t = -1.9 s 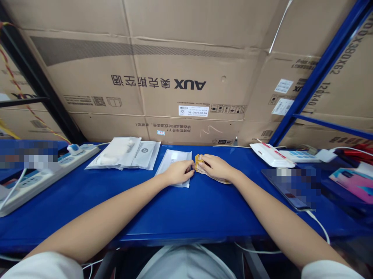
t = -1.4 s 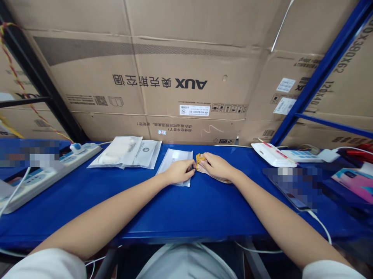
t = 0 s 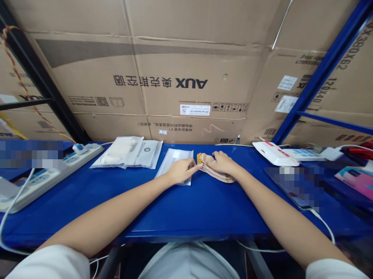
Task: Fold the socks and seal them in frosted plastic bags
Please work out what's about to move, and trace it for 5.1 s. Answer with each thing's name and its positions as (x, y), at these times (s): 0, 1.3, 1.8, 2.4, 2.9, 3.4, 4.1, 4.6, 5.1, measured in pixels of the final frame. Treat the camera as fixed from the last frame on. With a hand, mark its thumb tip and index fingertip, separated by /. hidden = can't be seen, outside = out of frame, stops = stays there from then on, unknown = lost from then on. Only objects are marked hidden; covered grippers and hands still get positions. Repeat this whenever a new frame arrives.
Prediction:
pink socks with yellow trim: (214, 170) (205, 169) (201, 180) (203, 178) (203, 184) (199, 172) (201, 179) (207, 181) (199, 164)
frosted plastic zip bag: (175, 163) (176, 164) (174, 163) (180, 163) (189, 153) (197, 144) (200, 150) (202, 154) (193, 150)
left hand: (202, 165)/(194, 170) (190, 163)/(183, 170) (190, 168)/(186, 170) (193, 161)/(193, 167) (201, 164)/(198, 165) (192, 148)/(190, 144) (197, 154)/(199, 151) (202, 161)/(202, 154) (188, 151)/(196, 154)
right hand: (206, 160)/(212, 157) (204, 152)/(201, 154) (196, 163)/(192, 168) (199, 158)/(197, 164) (198, 164)/(206, 166) (201, 153)/(199, 152) (198, 156)/(196, 148) (201, 152)/(198, 148) (198, 160)/(195, 163)

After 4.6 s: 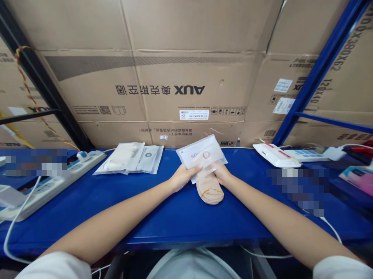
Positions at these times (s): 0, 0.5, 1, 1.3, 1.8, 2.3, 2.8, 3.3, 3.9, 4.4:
pink socks with yellow trim: (208, 184) (200, 168) (201, 162) (204, 158) (207, 161) (201, 158) (196, 159) (196, 159) (198, 175) (196, 170)
frosted plastic zip bag: (202, 158) (193, 154) (195, 155) (194, 155) (194, 157) (197, 158) (192, 159) (195, 159) (199, 173) (198, 168)
left hand: (202, 165)/(203, 158) (189, 155)/(197, 158) (190, 160)/(194, 163) (194, 161)/(194, 168) (198, 162)/(198, 172) (210, 174)/(207, 186) (208, 174)/(208, 182) unknown
right hand: (201, 156)/(198, 151) (198, 164)/(196, 167) (202, 160)/(199, 164) (204, 158)/(202, 157) (206, 156)/(202, 158) (200, 162)/(202, 157) (204, 155)/(204, 155) (203, 162)/(200, 161) (197, 183)/(189, 173) (197, 169)/(193, 162)

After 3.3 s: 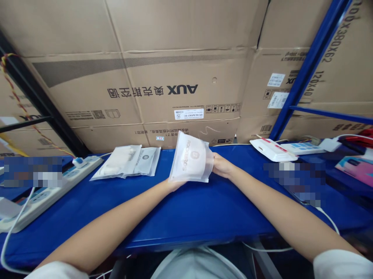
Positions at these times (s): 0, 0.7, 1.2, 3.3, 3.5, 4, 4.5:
pink socks with yellow trim: (193, 159) (196, 175) (194, 169) (205, 165) (200, 167) (200, 171) (193, 168)
frosted plastic zip bag: (192, 159) (196, 172) (195, 168) (205, 165) (203, 167) (202, 170) (195, 168)
right hand: (199, 161)/(197, 160) (195, 183)/(187, 173) (194, 169)/(190, 162) (203, 147)/(196, 153) (201, 156)/(199, 155) (197, 160)/(196, 160) (203, 161)/(204, 164)

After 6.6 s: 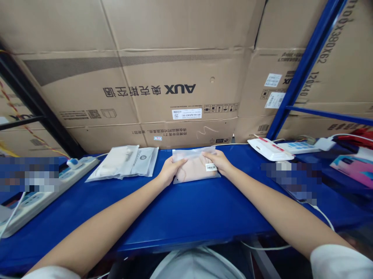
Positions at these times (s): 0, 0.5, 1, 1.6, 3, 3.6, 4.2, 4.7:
pink socks with yellow trim: (195, 169) (201, 185) (201, 203) (180, 164) (191, 163) (198, 161) (203, 162) (202, 161)
frosted plastic zip bag: (195, 165) (202, 183) (204, 202) (180, 162) (194, 163) (200, 161) (205, 162) (204, 160)
cream socks with blue trim: (115, 162) (115, 162) (115, 162) (115, 162) hidden (176, 167) (177, 164) (173, 164)
frosted plastic zip bag: (112, 164) (112, 164) (112, 164) (112, 164) hidden (176, 167) (175, 167) (172, 167)
frosted plastic bag with barcode: (131, 162) (131, 162) (131, 162) (131, 162) hidden (180, 180) stops
frosted plastic bag with round logo: (143, 161) (143, 161) (143, 161) (143, 161) hidden (198, 176) (202, 178) (202, 176)
left hand: (188, 158)/(187, 157) (193, 163)/(194, 164) (198, 167)/(199, 174) unknown
right hand: (201, 153)/(203, 153) (204, 146)/(203, 163) (193, 163)/(197, 167) (202, 151)/(210, 158) (198, 158)/(196, 156) (200, 155)/(201, 156) (194, 165)/(195, 151) (201, 185)/(195, 155)

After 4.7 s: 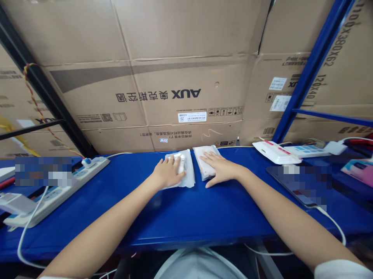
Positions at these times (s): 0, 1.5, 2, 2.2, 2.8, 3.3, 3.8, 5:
pink socks with yellow trim: (207, 163) (206, 154) stops
frosted plastic zip bag: (209, 162) (207, 154) stops
cream socks with blue trim: (179, 165) (205, 206) (192, 203) (190, 210) (182, 185) (199, 204) (197, 179) (223, 139)
frosted plastic zip bag: (178, 168) (210, 202) (199, 199) (198, 206) (185, 181) (202, 202) (201, 176) (188, 162)
frosted plastic bag with barcode: (186, 181) (181, 168) stops
left hand: (187, 171)/(181, 158) (203, 176)/(202, 177) (197, 163)/(195, 171) (197, 164)/(196, 172) (179, 150)/(175, 158) (195, 164)/(192, 173) (181, 147)/(184, 153) (178, 153)/(177, 152)
right hand: (206, 187)/(200, 157) (197, 161)/(201, 167) (196, 163)/(203, 169) (195, 167)/(202, 173) (201, 164)/(204, 169) (194, 184)/(195, 178) (196, 166)/(197, 164) (232, 132)/(229, 131)

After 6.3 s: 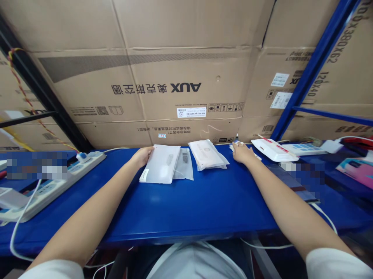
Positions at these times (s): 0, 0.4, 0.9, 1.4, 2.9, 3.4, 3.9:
pink socks with yellow trim: (206, 155) (206, 155) (206, 155) (205, 155) (196, 180) (185, 180) (197, 189)
frosted plastic zip bag: (208, 155) (208, 155) (208, 155) (206, 156) (198, 184) (191, 182) (204, 191)
frosted plastic zip bag: (160, 164) (146, 165) (137, 162) stops
left hand: (157, 149)/(158, 150) (143, 151)/(142, 145) (157, 154)/(148, 152) (177, 154)/(177, 148) (188, 153)/(186, 159) (183, 153)/(180, 158) (193, 161)/(190, 166)
right hand: (233, 152)/(233, 143) (231, 153)/(234, 143) (239, 155)/(240, 143) (209, 153)/(213, 156) (198, 161)/(203, 163) (201, 165)/(199, 162) (198, 178)/(197, 178)

